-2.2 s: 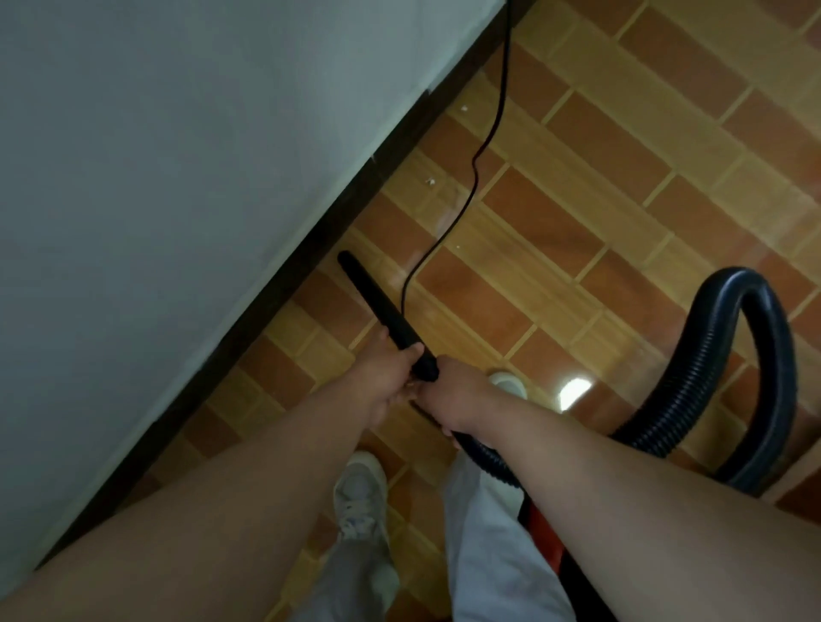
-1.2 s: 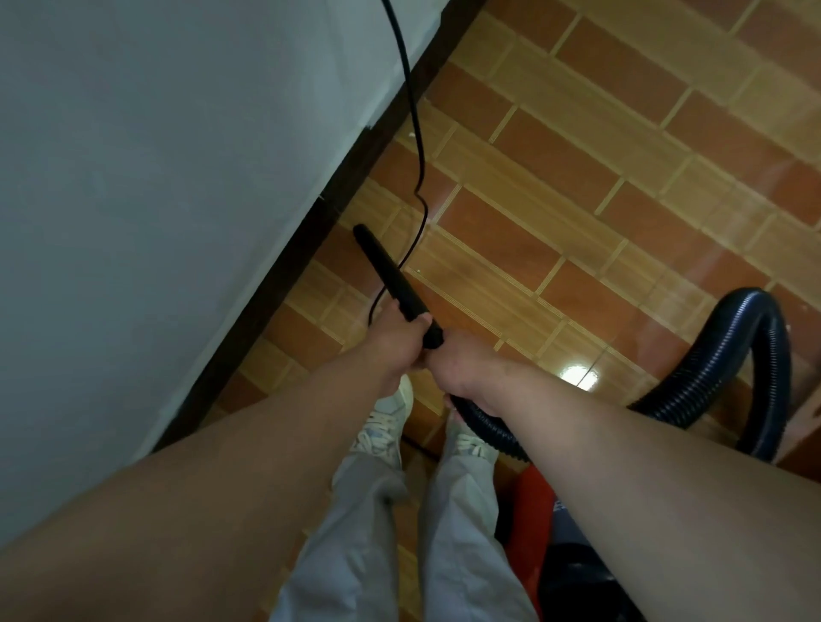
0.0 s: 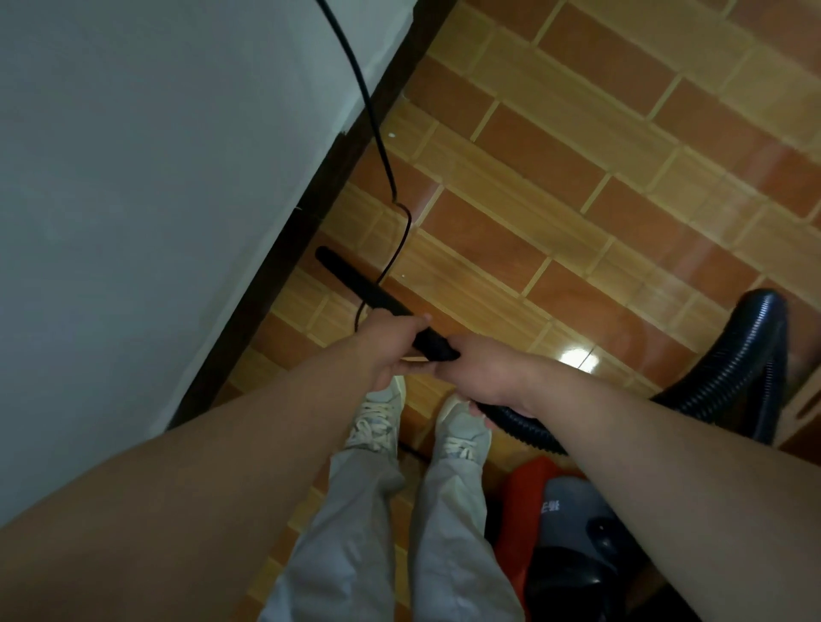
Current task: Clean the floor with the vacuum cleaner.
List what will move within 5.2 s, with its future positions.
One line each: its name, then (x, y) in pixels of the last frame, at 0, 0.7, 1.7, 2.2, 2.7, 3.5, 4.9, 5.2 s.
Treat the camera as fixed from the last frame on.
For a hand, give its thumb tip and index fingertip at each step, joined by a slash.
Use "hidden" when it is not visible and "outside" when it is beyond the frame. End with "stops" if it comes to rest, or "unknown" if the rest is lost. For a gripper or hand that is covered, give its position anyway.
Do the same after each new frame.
black vacuum hose with crevice nozzle: (385, 301) (515, 265) (493, 135) (502, 114) (453, 148) (492, 106) outside outside
left hand: (430, 320)/(425, 327) (553, 285)/(540, 294) (530, 158)/(517, 168) (539, 136)/(534, 147) (502, 168)/(503, 175) (539, 131)/(545, 131) (627, 18)/(579, 20) (629, 21)/(593, 18)
right hand: (430, 367)/(433, 370) (572, 325)/(571, 320) (554, 179)/(562, 191) (570, 143)/(578, 163) (528, 176)/(540, 189) (565, 151)/(576, 154) (637, 40)/(621, 39) (647, 30)/(629, 31)

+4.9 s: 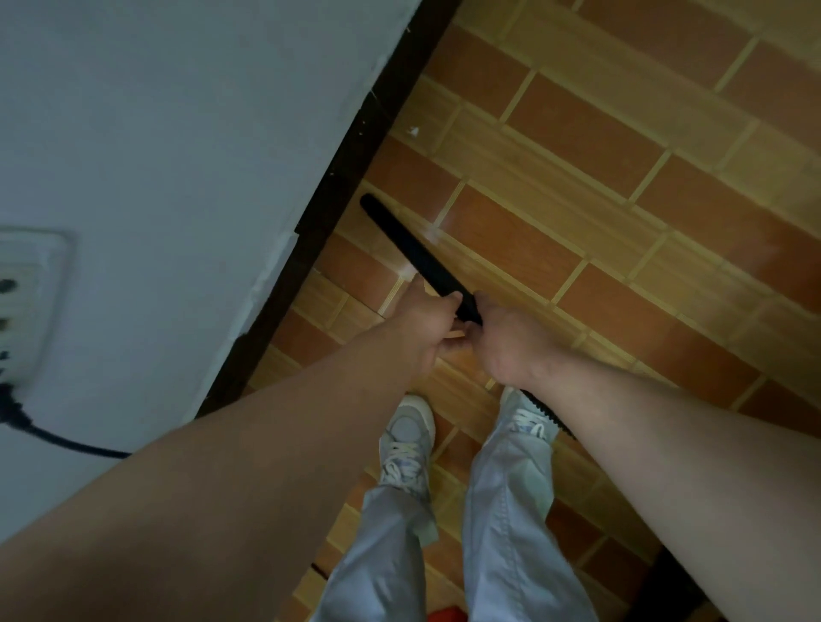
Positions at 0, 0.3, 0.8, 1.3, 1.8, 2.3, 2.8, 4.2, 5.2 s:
black vacuum hose with crevice nozzle: (431, 268) (435, 260) (492, 217) (463, 216) (483, 164) (504, 121) (517, 103) outside outside
left hand: (460, 298)/(431, 273) (469, 291)/(447, 268) (527, 258)/(488, 219) (503, 256)/(489, 230) (508, 212)/(511, 180) (528, 171)/(524, 156) (542, 155)/(549, 137) (663, 40)/(657, 22) outside
right hand: (467, 323)/(468, 298) (477, 315)/(476, 293) (528, 278)/(524, 262) (516, 269)/(514, 245) (519, 225)/(520, 207) (537, 187)/(537, 171) (560, 159)/(555, 156) (680, 54)/(662, 52) outside

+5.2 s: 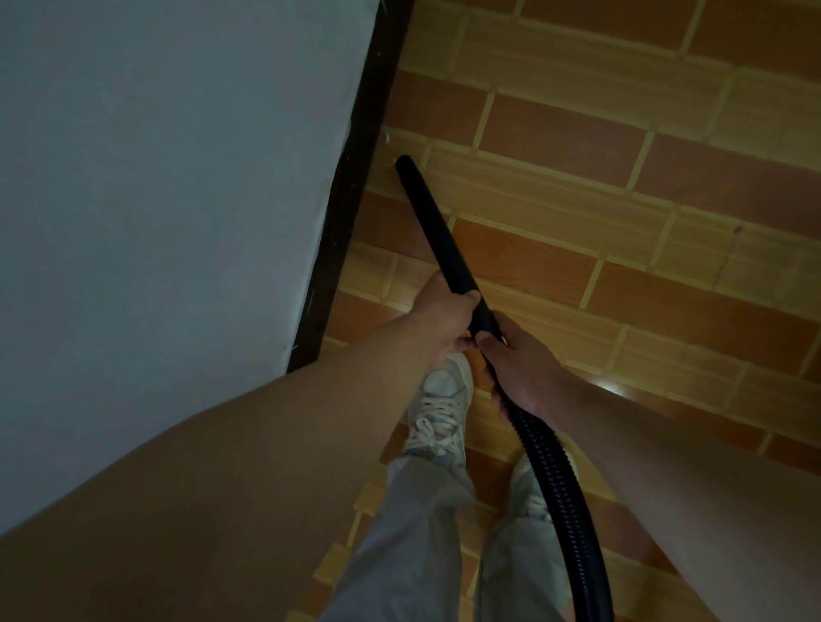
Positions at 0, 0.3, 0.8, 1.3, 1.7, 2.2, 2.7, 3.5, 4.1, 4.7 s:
black vacuum hose with crevice nozzle: (454, 267) (448, 247) (447, 248) (475, 251) (518, 226) (521, 165) (535, 79) outside outside outside
left hand: (478, 295)/(466, 277) (472, 276)/(463, 257) (473, 280)/(465, 262) (500, 283)/(490, 266) (540, 266)/(535, 253) (547, 205)/(539, 187) (555, 115)/(550, 95) (538, 21)/outside (538, 10)/outside outside
right hand: (480, 331)/(468, 319) (474, 310)/(465, 297) (476, 309)/(467, 297) (500, 309)/(493, 313) (545, 287)/(534, 299) (552, 222)/(539, 239) (560, 133)/(547, 155) (534, 44)/(522, 79) (539, 34)/(524, 67) (552, 3)/(542, 38)

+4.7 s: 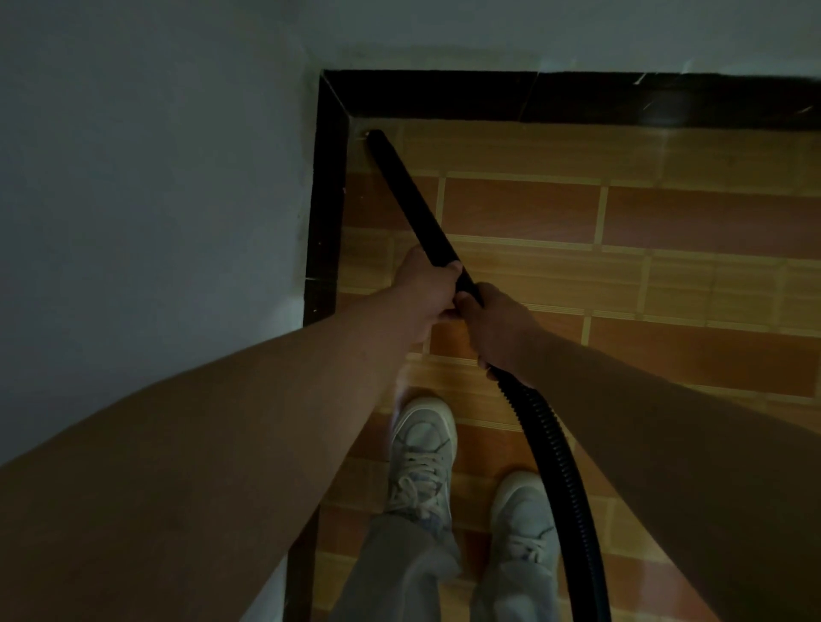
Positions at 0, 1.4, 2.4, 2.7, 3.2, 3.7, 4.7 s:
black vacuum hose with crevice nozzle: (436, 245) (427, 250) (430, 249) (439, 297) (435, 366) (448, 426) (436, 465)
left hand: (456, 266)/(448, 252) (442, 266)/(439, 246) (451, 266)/(444, 256) (468, 316)/(467, 309) (475, 383)/(473, 375) (488, 443)/(488, 434) (463, 466)/(467, 459)
right hand: (459, 294)/(460, 306) (444, 301)/(453, 302) (451, 297)/(457, 304) (478, 346)/(478, 341) (492, 422)/(487, 399) (509, 487)/(507, 449) (499, 525)/(492, 501)

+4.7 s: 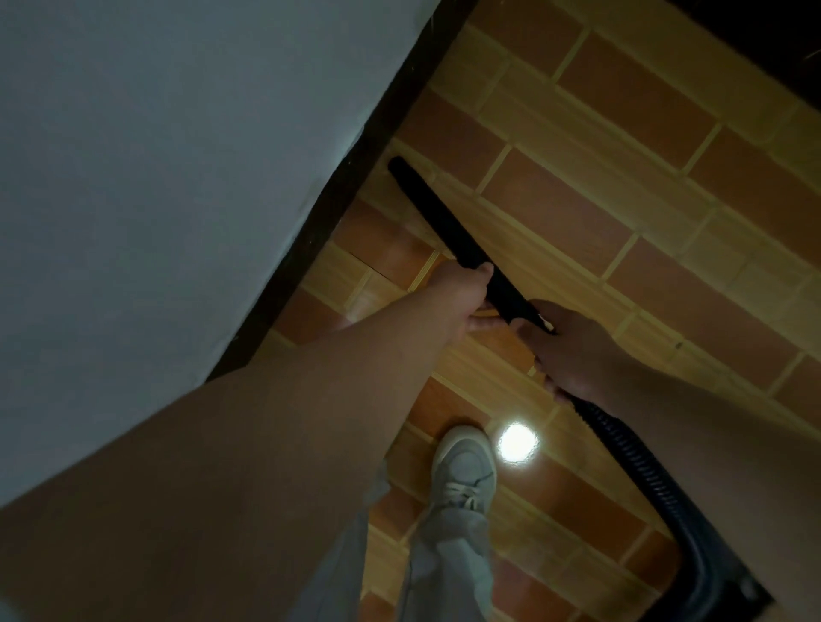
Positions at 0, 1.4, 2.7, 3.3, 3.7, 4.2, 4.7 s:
black vacuum hose with crevice nozzle: (471, 255) (395, 361) (300, 482) (303, 495) (359, 442) (419, 407) (347, 436)
left hand: (493, 271)/(491, 276) (425, 376)/(426, 373) (329, 476)/(341, 468) (325, 492)/(338, 485) (383, 445)/(390, 454) (389, 429)/(380, 411) (373, 440)/(381, 438)
right hand: (515, 316)/(509, 305) (454, 421)/(453, 392) (351, 524)/(347, 499) (350, 537)/(356, 518) (407, 498)/(415, 477) (424, 438)/(441, 425) (393, 493)/(400, 471)

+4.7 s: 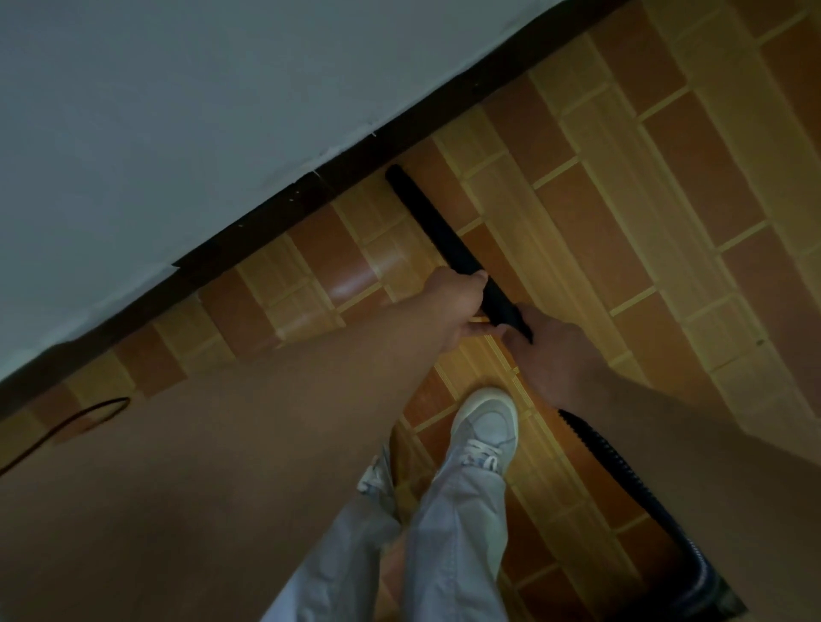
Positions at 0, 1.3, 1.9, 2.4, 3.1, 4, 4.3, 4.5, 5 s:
black vacuum hose with crevice nozzle: (463, 262) (260, 354) (321, 328) (304, 322) (196, 399) (175, 389) (231, 365) (234, 371) (175, 453)
left hand: (486, 277)/(485, 285) (295, 353)/(299, 355) (356, 328)/(364, 328) (332, 321)/(341, 322) (230, 389)/(235, 391) (194, 391)/(197, 384) (250, 371)/(254, 360) (252, 376)/(252, 365) (194, 451)/(198, 443)
right hand: (501, 322)/(501, 317) (307, 386)/(328, 384) (366, 358)/(405, 364) (341, 349)/(383, 359) (238, 412)/(278, 412) (200, 402)/(252, 392) (257, 385)/(303, 385) (262, 393)/(308, 392) (198, 466)/(245, 448)

